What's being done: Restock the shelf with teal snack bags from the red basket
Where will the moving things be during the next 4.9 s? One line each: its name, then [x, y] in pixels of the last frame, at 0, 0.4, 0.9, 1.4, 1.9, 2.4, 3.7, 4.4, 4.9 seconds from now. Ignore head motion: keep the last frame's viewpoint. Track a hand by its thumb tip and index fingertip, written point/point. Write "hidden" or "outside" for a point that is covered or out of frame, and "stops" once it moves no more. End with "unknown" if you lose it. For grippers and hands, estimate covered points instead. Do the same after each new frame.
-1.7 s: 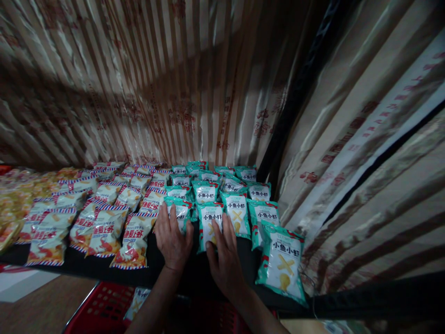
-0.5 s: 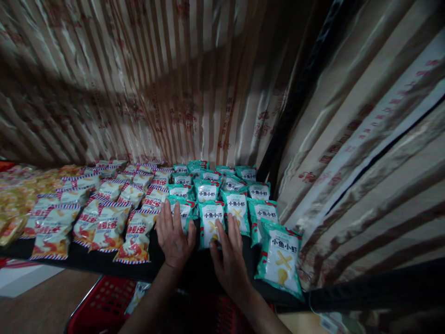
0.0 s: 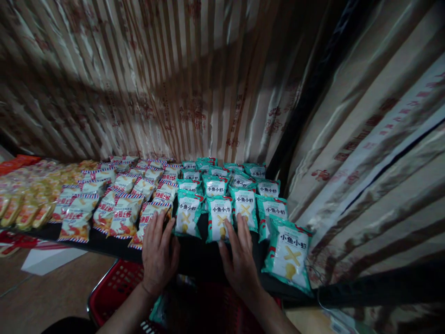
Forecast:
white and orange shrimp snack bag: [151, 224] [149, 222] [149, 218] [148, 214] [151, 209] [154, 207] [154, 200] stops
left hand: [173, 237]/[174, 220] [155, 233]/[145, 216] [155, 236]/[146, 217] [156, 233]/[147, 213] [159, 225]/[151, 208] [160, 225]/[153, 207] [157, 217]/[153, 201] [157, 216]/[155, 202] [153, 222]/[153, 206]
right hand: [224, 242]/[225, 222] [214, 251]/[213, 229] [181, 265]/[178, 240] [168, 223]/[162, 205] [173, 183]/[170, 181] [168, 181]/[172, 182] [173, 176]/[175, 178] [166, 188]/[166, 181] [172, 236]/[166, 218]

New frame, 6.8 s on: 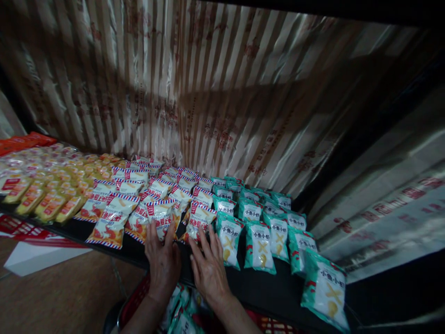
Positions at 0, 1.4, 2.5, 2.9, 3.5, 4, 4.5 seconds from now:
white and orange shrimp snack bag: [161, 221] [170, 219] [175, 223] [172, 224] [168, 228] stops
left hand: [172, 243]/[173, 224] [174, 227]/[174, 208] [180, 230]/[180, 212] [179, 229]/[178, 212] [190, 245]/[200, 230] stops
right hand: [199, 257]/[188, 238] [198, 254]/[191, 233] [198, 254]/[189, 232] [198, 251]/[189, 233] [200, 247]/[193, 226] [206, 255]/[195, 236] [215, 276]/[201, 260]

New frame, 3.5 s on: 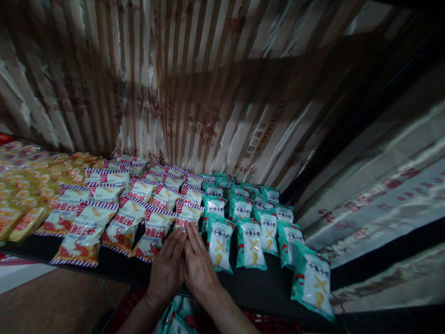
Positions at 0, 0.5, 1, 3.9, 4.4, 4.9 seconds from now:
white and orange shrimp snack bag: [188, 221] [188, 221] [187, 225] [184, 231] stops
left hand: [178, 252]/[188, 235] [179, 250]/[187, 235] [180, 251]/[186, 234] outside outside outside
right hand: [189, 252]/[180, 230] [195, 261]/[183, 242] [205, 283]/[190, 268] unknown

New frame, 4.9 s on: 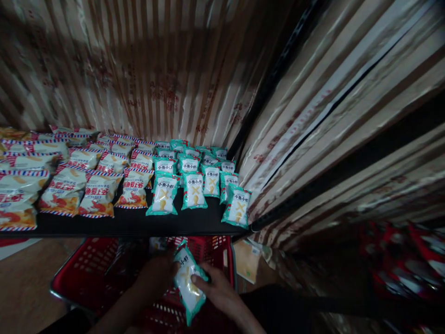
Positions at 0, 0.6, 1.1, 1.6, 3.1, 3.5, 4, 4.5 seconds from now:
teal snack bag: [189, 282] [202, 282] [191, 283] [195, 282] [190, 267] [179, 278] [169, 311] [195, 293]
left hand: [175, 263]/[178, 251] [192, 260]/[190, 255] [189, 258]/[185, 255] [194, 252]/[190, 257] [171, 261]/[172, 256] [175, 281]/[179, 264] [168, 304]/[170, 303] unknown
right hand: [193, 276]/[193, 277] [207, 285]/[205, 284] [201, 275]/[197, 266] [208, 266]/[200, 266] [196, 283]/[203, 269] [181, 307]/[184, 282] outside/[184, 310] [196, 324]/[202, 283]

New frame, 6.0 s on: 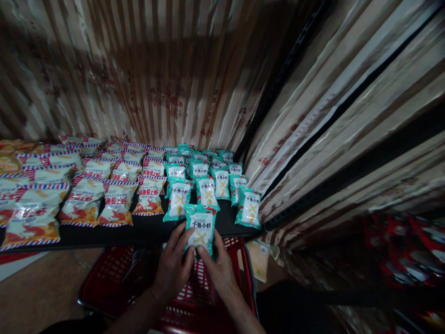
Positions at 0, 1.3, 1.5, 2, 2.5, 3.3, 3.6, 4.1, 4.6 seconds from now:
teal snack bag: [200, 231] [220, 219] [217, 216] [216, 208] [215, 206] [211, 206] stops
left hand: [188, 246]/[194, 230] [208, 238]/[214, 216] [206, 235]/[213, 215] [205, 228]/[213, 208] [204, 225]/[211, 205] [202, 227]/[211, 207] [200, 230]/[214, 212] stops
right hand: [201, 245]/[209, 226] [224, 224]/[221, 216] [222, 222]/[222, 212] [219, 213]/[220, 205] [217, 209]/[216, 200] [216, 208]/[220, 197] [216, 209]/[224, 196] [215, 208]/[219, 196] [215, 210]/[219, 198]

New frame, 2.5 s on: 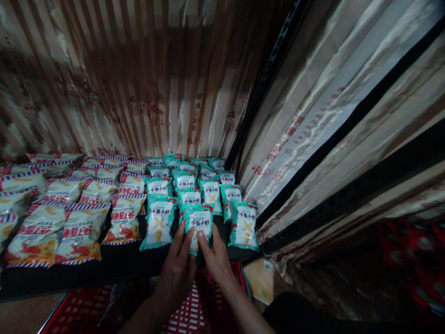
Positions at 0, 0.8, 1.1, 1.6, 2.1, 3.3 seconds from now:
left hand: [186, 254]/[193, 230] [184, 256]/[192, 232] [182, 260]/[196, 239] stops
right hand: [201, 232]/[202, 219] [200, 230]/[208, 215] [201, 232]/[212, 213] [200, 230]/[206, 213] stops

